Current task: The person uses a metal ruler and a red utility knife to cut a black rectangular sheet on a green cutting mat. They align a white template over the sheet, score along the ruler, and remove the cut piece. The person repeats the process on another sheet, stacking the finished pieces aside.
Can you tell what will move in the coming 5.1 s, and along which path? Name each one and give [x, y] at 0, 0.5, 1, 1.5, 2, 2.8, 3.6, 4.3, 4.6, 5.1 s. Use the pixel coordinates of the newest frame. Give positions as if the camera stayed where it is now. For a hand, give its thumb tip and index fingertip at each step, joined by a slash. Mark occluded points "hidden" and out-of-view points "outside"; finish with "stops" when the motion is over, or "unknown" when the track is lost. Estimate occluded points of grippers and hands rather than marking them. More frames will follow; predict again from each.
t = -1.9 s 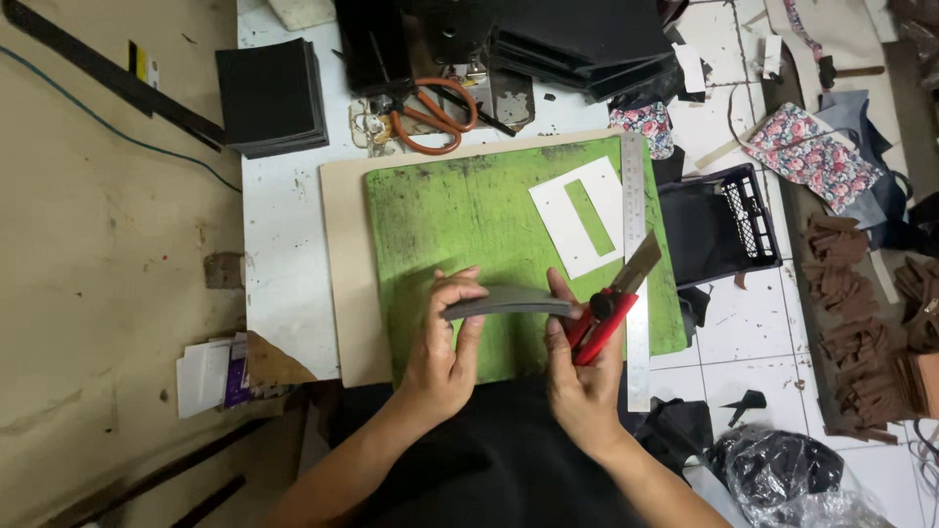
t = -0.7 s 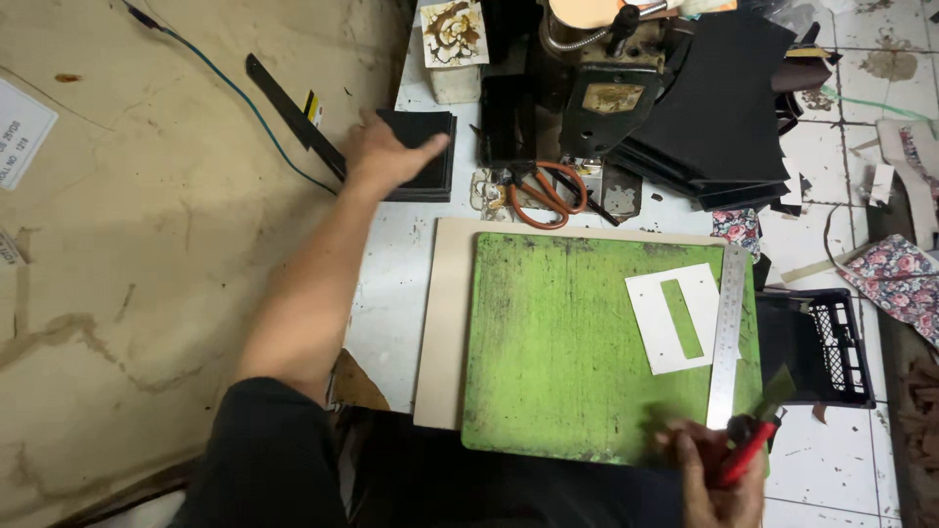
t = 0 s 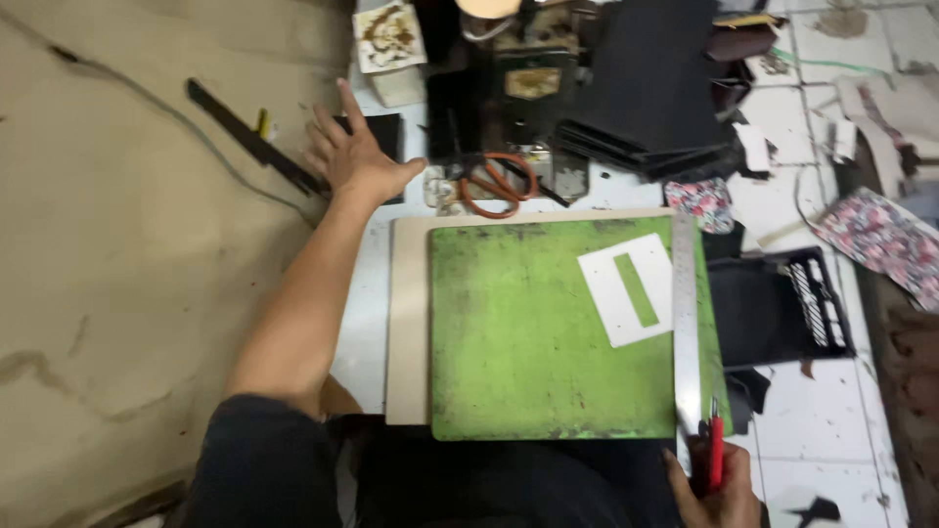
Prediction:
red utility knife: [714, 443] [755, 460] [730, 399] [593, 240] [588, 217] [616, 239] stops
metal ruler: [685, 334] [727, 337] [646, 272] [509, 211] [503, 202] [518, 205] stops
white slotted template: [634, 289] [634, 288] [559, 235] [498, 202] stops
bunch of long black sheets: [656, 70] [656, 70] [656, 70] [656, 70] [656, 70] [656, 70] [644, 38] [615, 294] [566, 345] [541, 344]
left hand: [426, 166]/[336, 83] [623, 318]/[584, 251] [518, 219]/[512, 212] [400, 246]/[388, 233] [411, 245]/[398, 231] [418, 247]/[403, 231] [422, 245]/[408, 230] [521, 268]/[513, 238] [522, 286]/[533, 277] [524, 287]/[539, 283]
right hand: [668, 455]/[701, 452] [708, 466]/[745, 436] [717, 422]/[729, 370] [606, 259]/[595, 226] [590, 240]/[595, 211] [689, 111]/[691, 99] [646, 71]/[654, 79] [626, 341]/[636, 311] [570, 389]/[583, 339] [543, 394]/[552, 348]

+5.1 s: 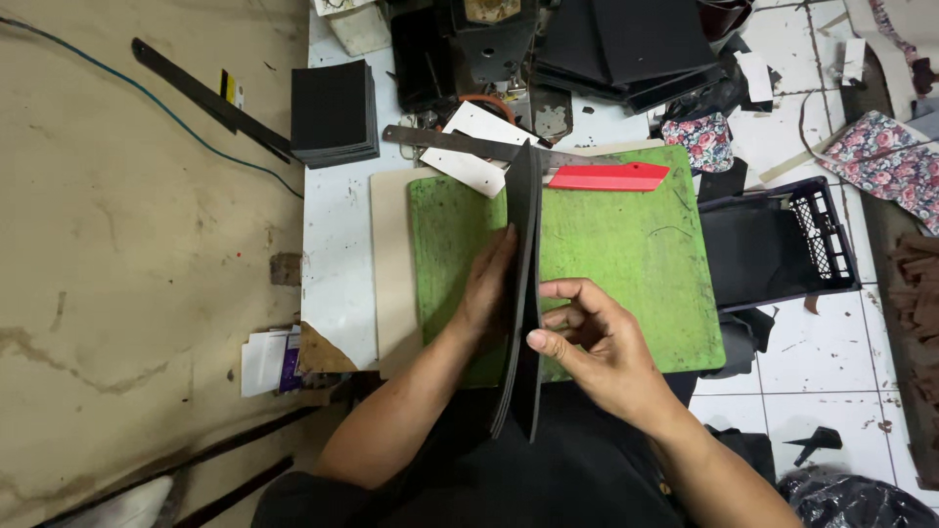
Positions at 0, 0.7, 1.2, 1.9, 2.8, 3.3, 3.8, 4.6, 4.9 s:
bunch of long black sheets: [521, 286] [528, 286] [531, 286] [569, 289] [552, 286] [562, 309] [574, 315] [557, 290] [557, 289]
left hand: [511, 235]/[527, 231] [517, 234]/[533, 231] [517, 238]/[532, 238] [568, 296]/[577, 280] [479, 306]/[471, 294] [483, 315]/[470, 294] [484, 317]/[478, 310] [504, 285]/[489, 288] [451, 301]/[424, 273]
right hand: [532, 340]/[539, 293] [530, 343]/[545, 290] [532, 343]/[547, 291] [636, 312]/[672, 256] [636, 317]/[642, 302] [653, 318]/[655, 301] [649, 319]/[655, 307] [638, 291]/[645, 246] [677, 299]/[684, 258]

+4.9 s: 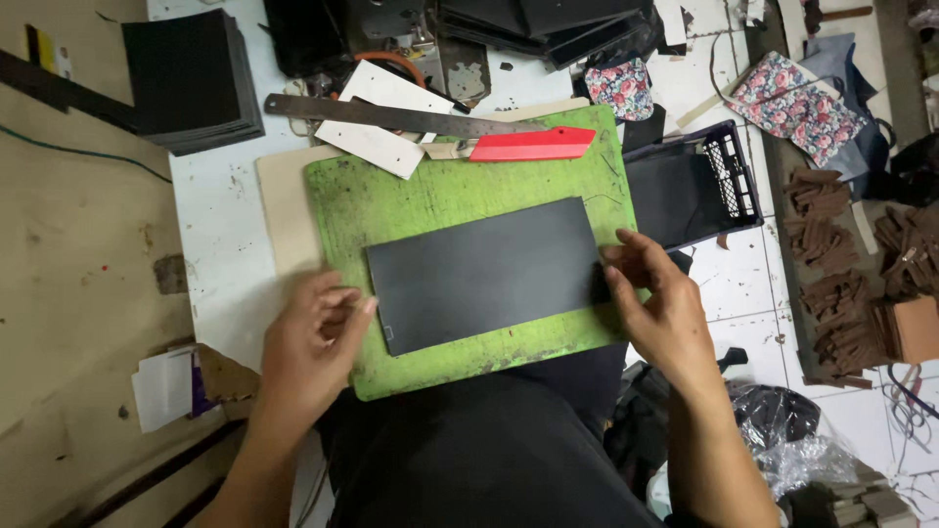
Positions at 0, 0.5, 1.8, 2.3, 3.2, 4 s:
red utility knife: [512, 145] [512, 145] [492, 140] [477, 114] [687, 343] [697, 340]
metal ruler: [406, 120] [406, 120] [394, 109] [390, 106] [624, 264] [620, 256]
white slotted template: [383, 119] [383, 119] [382, 118] [387, 124] [465, 246] [531, 264]
left hand: [369, 307]/[335, 276] [383, 332]/[354, 289] [336, 139]/[294, 118] [335, 139]/[319, 125] [400, 218]/[398, 197] [512, 335]/[493, 224]
right hand: [609, 278]/[614, 233] [599, 294]/[603, 247] [510, 160]/[505, 122] [474, 143]/[489, 113] [650, 345]/[654, 358] [673, 344]/[678, 348]

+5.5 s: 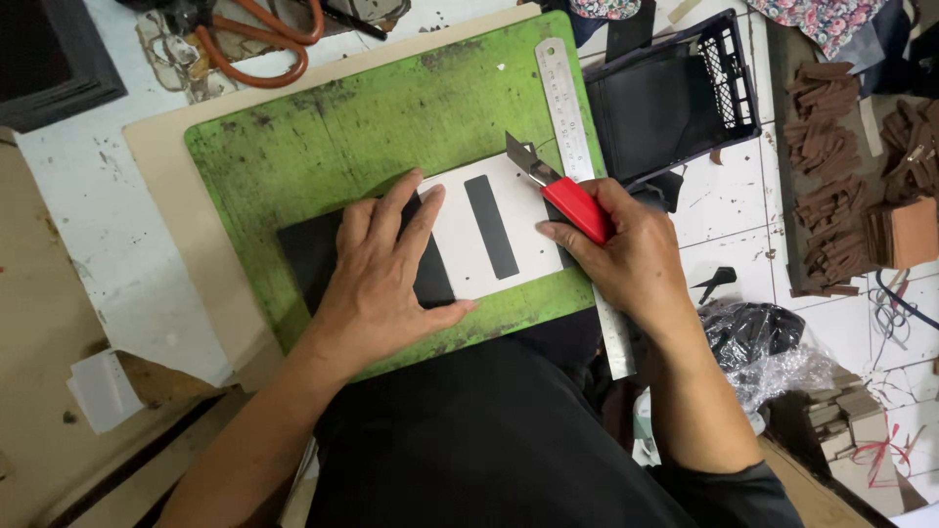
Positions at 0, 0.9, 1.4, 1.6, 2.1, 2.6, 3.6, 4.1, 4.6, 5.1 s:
red utility knife: [565, 194] [571, 188] [573, 182] [572, 183] [569, 186] [567, 185] [569, 192] [561, 294] [561, 291] [563, 281]
left hand: [468, 308]/[439, 190] [462, 305]/[435, 196] [462, 305]/[435, 196] [460, 304]/[436, 195] [462, 306]/[437, 195] [462, 295]/[436, 200] [504, 252]/[496, 186] [508, 254]/[508, 180] [507, 253]/[510, 178] [507, 252]/[513, 169]
right hand: [543, 229]/[571, 203] [543, 228]/[587, 190] [545, 226]/[593, 183] [544, 224]/[594, 183] [542, 227]/[592, 188] [542, 227]/[589, 187] [554, 235]/[589, 184] [579, 281]/[560, 258] stops

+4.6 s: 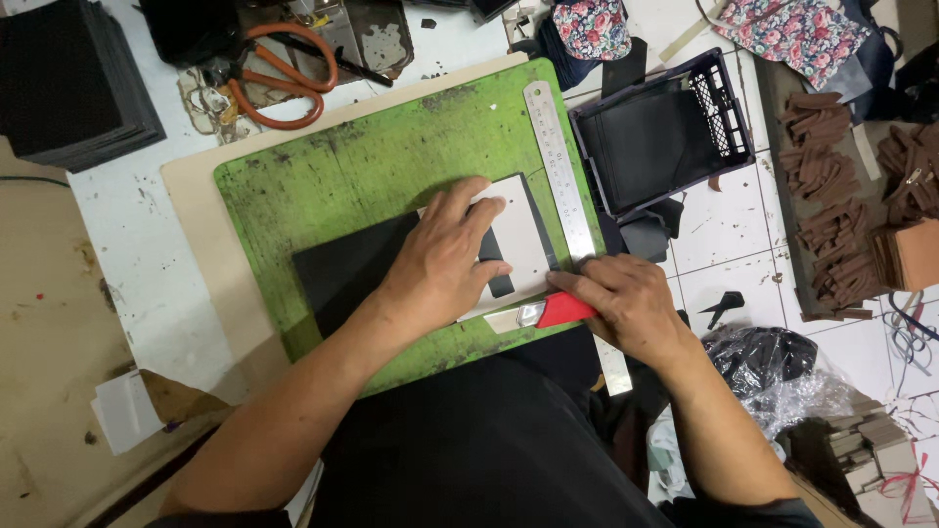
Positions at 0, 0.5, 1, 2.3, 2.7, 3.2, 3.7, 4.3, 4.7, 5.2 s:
red utility knife: [555, 309] [555, 299] [550, 297] [576, 261] [541, 265] [543, 267] [544, 267] [542, 268] [541, 268] [618, 281]
left hand: [503, 274]/[503, 206] [503, 274]/[505, 197] [502, 273]/[510, 203] [522, 304]/[511, 206] [517, 310]/[508, 210] [451, 303]/[434, 257] [451, 309]/[433, 256] [474, 305]/[441, 257] [512, 278]/[483, 204] [521, 289]/[504, 213]
right hand: [570, 299]/[554, 282] [565, 303]/[552, 277] [565, 303]/[544, 271] [568, 277]/[565, 264] [546, 285]/[530, 246] [546, 286]/[528, 252] [551, 282]/[529, 249] [551, 282]/[529, 250] [557, 284]/[535, 252] [599, 295]/[601, 268]

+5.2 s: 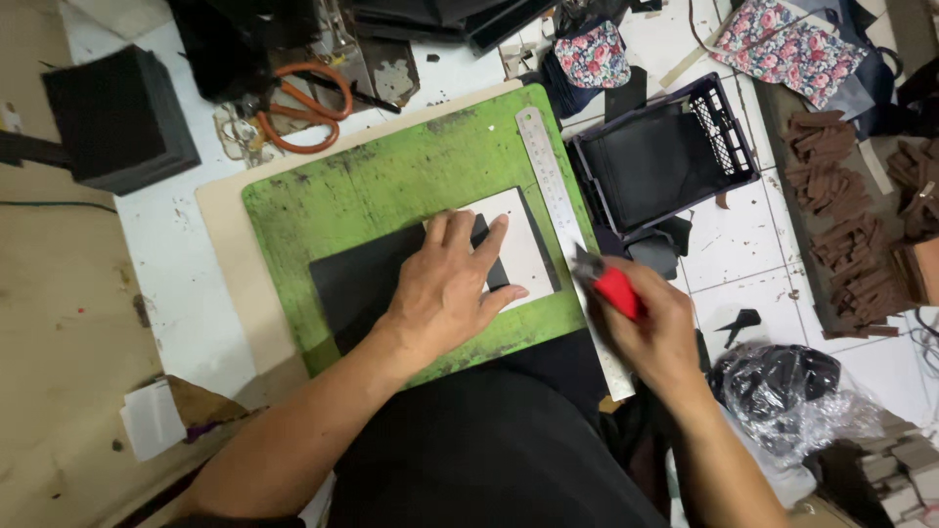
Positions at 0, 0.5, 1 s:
red utility knife: [609, 285] [608, 370] [564, 392]
metal ruler: [574, 251] [570, 250] [520, 253]
right hand: [592, 298]/[592, 272] [592, 372]/[612, 322] [554, 391]/[570, 337]

